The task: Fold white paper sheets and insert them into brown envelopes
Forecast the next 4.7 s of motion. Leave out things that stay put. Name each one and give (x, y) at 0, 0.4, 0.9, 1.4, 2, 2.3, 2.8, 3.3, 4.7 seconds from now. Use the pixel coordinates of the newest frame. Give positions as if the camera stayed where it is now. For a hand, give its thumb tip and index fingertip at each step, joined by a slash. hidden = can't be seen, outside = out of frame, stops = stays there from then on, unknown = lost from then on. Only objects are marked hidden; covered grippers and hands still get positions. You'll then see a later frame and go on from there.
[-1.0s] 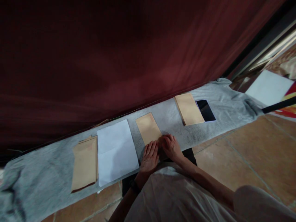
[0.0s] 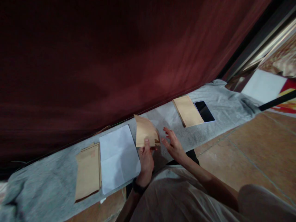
brown envelope: (147, 132) (152, 126) (155, 132) stops
left hand: (147, 139)/(151, 138) (155, 144)/(158, 140) (158, 149)/(155, 149) (154, 151)/(152, 146) (160, 128)/(159, 120) (160, 130)/(159, 121) (163, 160)/(158, 147) (163, 166)/(157, 150) (160, 129)/(160, 121)
right hand: (163, 139)/(163, 130) (162, 144)/(163, 147) (171, 141)/(169, 136) (164, 159)/(158, 150) (163, 159)/(158, 150) (163, 159)/(158, 149) (164, 159)/(158, 149) (171, 158)/(165, 147) (169, 156)/(163, 146)

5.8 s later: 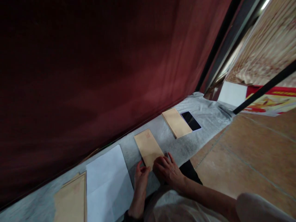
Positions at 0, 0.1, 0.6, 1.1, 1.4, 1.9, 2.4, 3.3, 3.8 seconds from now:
brown envelope: (149, 148) (149, 147) (149, 144) (154, 147) (153, 148) (153, 149) (153, 149) (152, 144) (172, 121)
left hand: (149, 164)/(145, 160) (152, 165)/(147, 164) (155, 161)/(153, 159) (158, 164)/(155, 164) (157, 165)/(154, 165) (153, 165)/(151, 163) (157, 143)/(155, 135) (159, 172)/(158, 159) (159, 171)/(156, 159)
right hand: (158, 172)/(154, 165) (158, 171)/(154, 164) (160, 159)/(157, 156) unknown

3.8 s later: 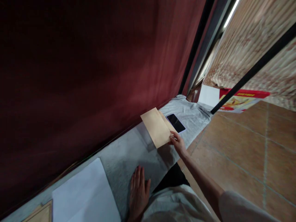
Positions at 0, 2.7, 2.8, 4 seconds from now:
stack of brown envelopes: (167, 124) (155, 127) (155, 128) (159, 130)
right hand: (170, 136)/(169, 133) (166, 133)/(165, 128) (166, 133)/(165, 128) (161, 159)/(157, 158)

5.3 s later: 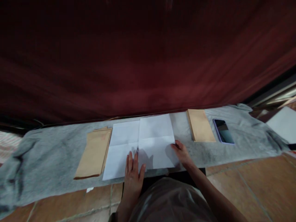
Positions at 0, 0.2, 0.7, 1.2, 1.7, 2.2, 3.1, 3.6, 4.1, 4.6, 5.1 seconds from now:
white paper sheet: (157, 141) (167, 142) (166, 137) (166, 137) (166, 137) (166, 137) (166, 137) (166, 137) (166, 137) (167, 140) (168, 146)
left hand: (144, 165)/(139, 152) (158, 163)/(154, 149) (164, 151)/(163, 142) (161, 148)/(156, 137) (175, 141)/(171, 131) (160, 127)/(156, 120) (160, 128)/(157, 120) (170, 140)/(168, 131) (164, 169)/(166, 156) (157, 163)/(162, 159) (155, 169)/(159, 166)
right hand: (171, 145)/(170, 147) (180, 146)/(179, 148) (170, 146)/(168, 137) (174, 146)/(177, 136) (176, 147)/(178, 136) (174, 141)/(175, 131) (169, 133)/(171, 124) (170, 149)/(170, 139) (181, 157)/(180, 146) (184, 165)/(181, 153) (189, 163)/(184, 160)

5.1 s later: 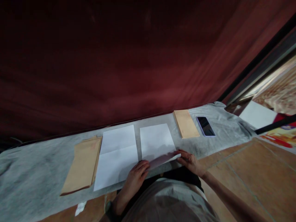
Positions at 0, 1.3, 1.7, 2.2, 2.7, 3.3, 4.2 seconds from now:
white paper sheet: (157, 146) (162, 133) (157, 141) (156, 139) stops
left hand: (147, 171)/(151, 167) (148, 139)/(148, 136) (147, 146)/(146, 144) (146, 145)/(144, 143) (158, 162)/(160, 151) (163, 154)/(160, 143) (157, 131)/(155, 124)
right hand: (178, 159)/(174, 157) (173, 109)/(172, 107) (175, 145)/(169, 139) (178, 157)/(170, 149) (174, 157)/(167, 151) stops

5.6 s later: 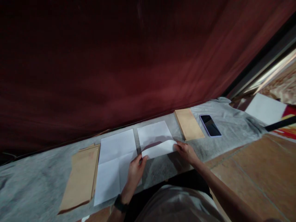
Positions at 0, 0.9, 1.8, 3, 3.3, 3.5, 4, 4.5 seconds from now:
white paper sheet: (156, 139) (153, 135) (153, 134) (152, 133) stops
left hand: (146, 157)/(146, 160) (141, 140)/(140, 142) (140, 134)/(137, 136) (140, 134)/(136, 136) (154, 136)/(151, 131) (155, 137)/(150, 130) (151, 138)/(149, 130) (152, 137)/(149, 130)
right hand: (176, 146)/(175, 149) (168, 132)/(169, 132) (165, 126)/(167, 126) (158, 139)/(159, 130) (158, 139)/(159, 130) (158, 139)/(159, 130) (153, 135)/(151, 129) (158, 130)/(159, 123)

